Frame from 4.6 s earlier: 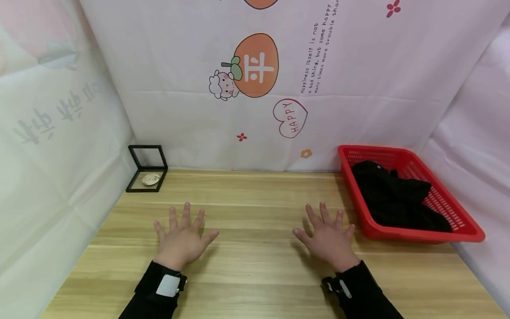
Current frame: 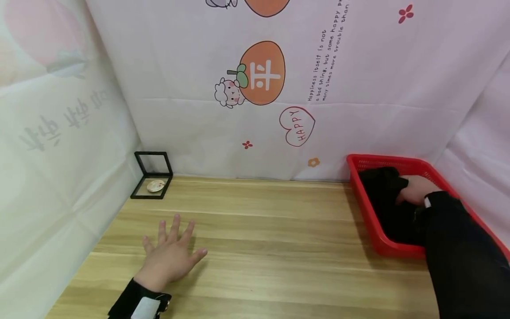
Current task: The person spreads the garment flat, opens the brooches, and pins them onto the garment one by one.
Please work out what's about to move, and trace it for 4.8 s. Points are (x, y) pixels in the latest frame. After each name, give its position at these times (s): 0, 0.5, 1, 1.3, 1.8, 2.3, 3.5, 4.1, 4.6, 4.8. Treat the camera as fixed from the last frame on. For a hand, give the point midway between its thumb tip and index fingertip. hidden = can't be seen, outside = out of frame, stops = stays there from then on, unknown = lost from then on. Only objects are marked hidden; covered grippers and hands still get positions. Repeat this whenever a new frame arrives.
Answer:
black button-up shirt: (392, 206) (400, 181) (386, 161) (376, 147) (327, 165) hidden (284, 217) (278, 220) stops
left hand: (206, 235) (208, 238) (207, 239) (206, 240) (206, 242) (209, 244) (278, 228) (270, 231) (263, 237) (260, 242)
right hand: (399, 197) (406, 170) unknown

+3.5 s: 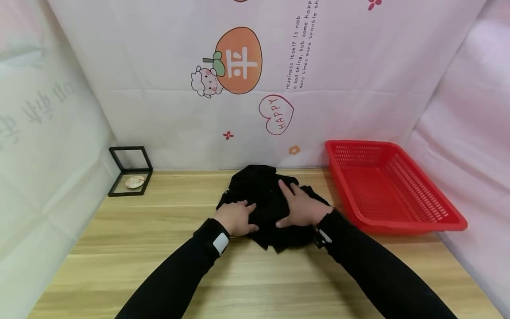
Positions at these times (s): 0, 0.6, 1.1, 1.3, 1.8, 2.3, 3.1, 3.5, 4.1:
black button-up shirt: (267, 206) (261, 208) (260, 209) (260, 208) (257, 209) (254, 214) (259, 222) stops
left hand: (261, 216) (254, 220) (247, 226) (244, 231) (246, 233) (247, 244) (242, 229) (243, 194) (233, 193)
right hand: (283, 202) (293, 199) (311, 168) (312, 165) (275, 214) (272, 212) (289, 201) (293, 194) (289, 183)

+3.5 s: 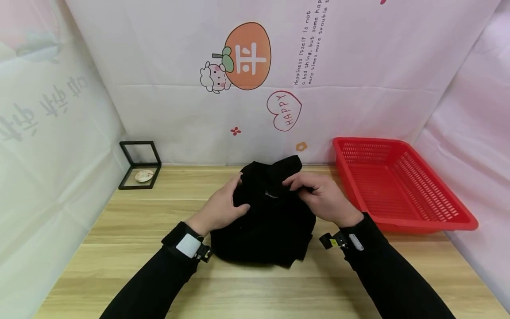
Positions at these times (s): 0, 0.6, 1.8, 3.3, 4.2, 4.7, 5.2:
black button-up shirt: (265, 217) (264, 218) (269, 222) (286, 212) (264, 231) (258, 227) (258, 224)
left hand: (251, 190) (241, 189) (225, 202) (245, 230) (259, 185) (242, 176) (225, 171)
right hand: (300, 190) (296, 179) (306, 176) (333, 142) (287, 191) (291, 195) (303, 192)

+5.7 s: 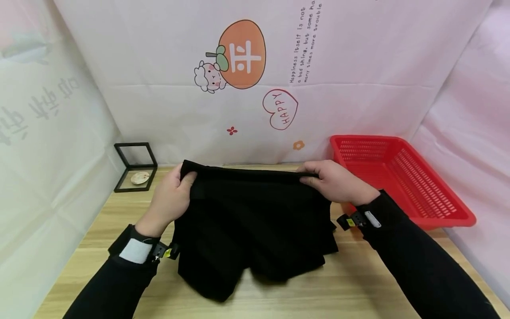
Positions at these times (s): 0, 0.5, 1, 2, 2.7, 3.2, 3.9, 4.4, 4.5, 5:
black button-up shirt: (253, 224) (249, 226) (240, 223) (207, 210) (187, 218) (185, 228) (183, 227) (182, 222) (194, 215) (215, 192)
left hand: (203, 173) (192, 179) (177, 178) (109, 185) (84, 206) (93, 205) (95, 203) (87, 201) (84, 200) (98, 192)
right hand: (302, 181) (305, 183) (313, 181) (327, 154) (323, 156) (285, 234) (287, 238) (314, 188) (322, 176) (367, 133)

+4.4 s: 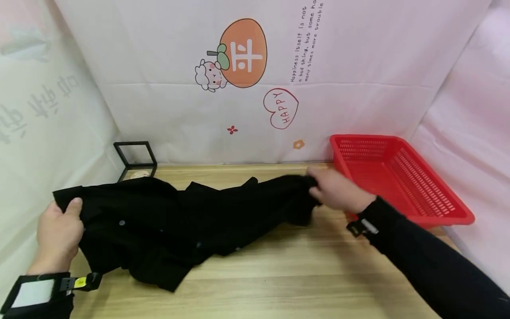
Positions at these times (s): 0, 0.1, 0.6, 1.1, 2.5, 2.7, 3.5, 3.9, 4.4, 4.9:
black button-up shirt: (183, 222) (195, 214) (217, 191) (235, 203) (229, 191) (231, 197) (232, 197) (233, 197) (237, 204) (240, 203)
left hand: (87, 200) (84, 199) (99, 191) (109, 200) (178, 206) (183, 212) (180, 207) (176, 200) (191, 217) (188, 218)
right hand: (315, 187) (323, 175) (369, 132) (370, 140) (310, 184) unknown

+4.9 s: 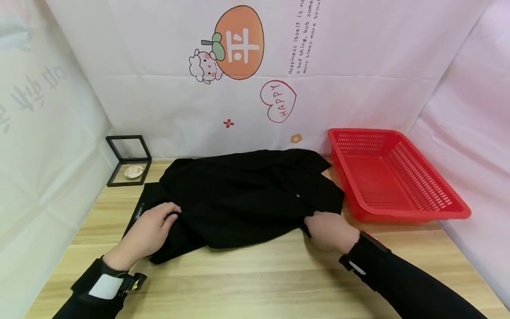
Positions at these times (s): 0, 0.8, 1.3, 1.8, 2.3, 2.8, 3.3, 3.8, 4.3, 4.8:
black button-up shirt: (237, 199) (242, 208) (242, 204) (236, 198) (238, 196) (237, 203) (239, 207) (239, 215) stops
left hand: (183, 215) (189, 222) (188, 217) (228, 266) (215, 236) (234, 270) (234, 280) (229, 260) (237, 257) (202, 263)

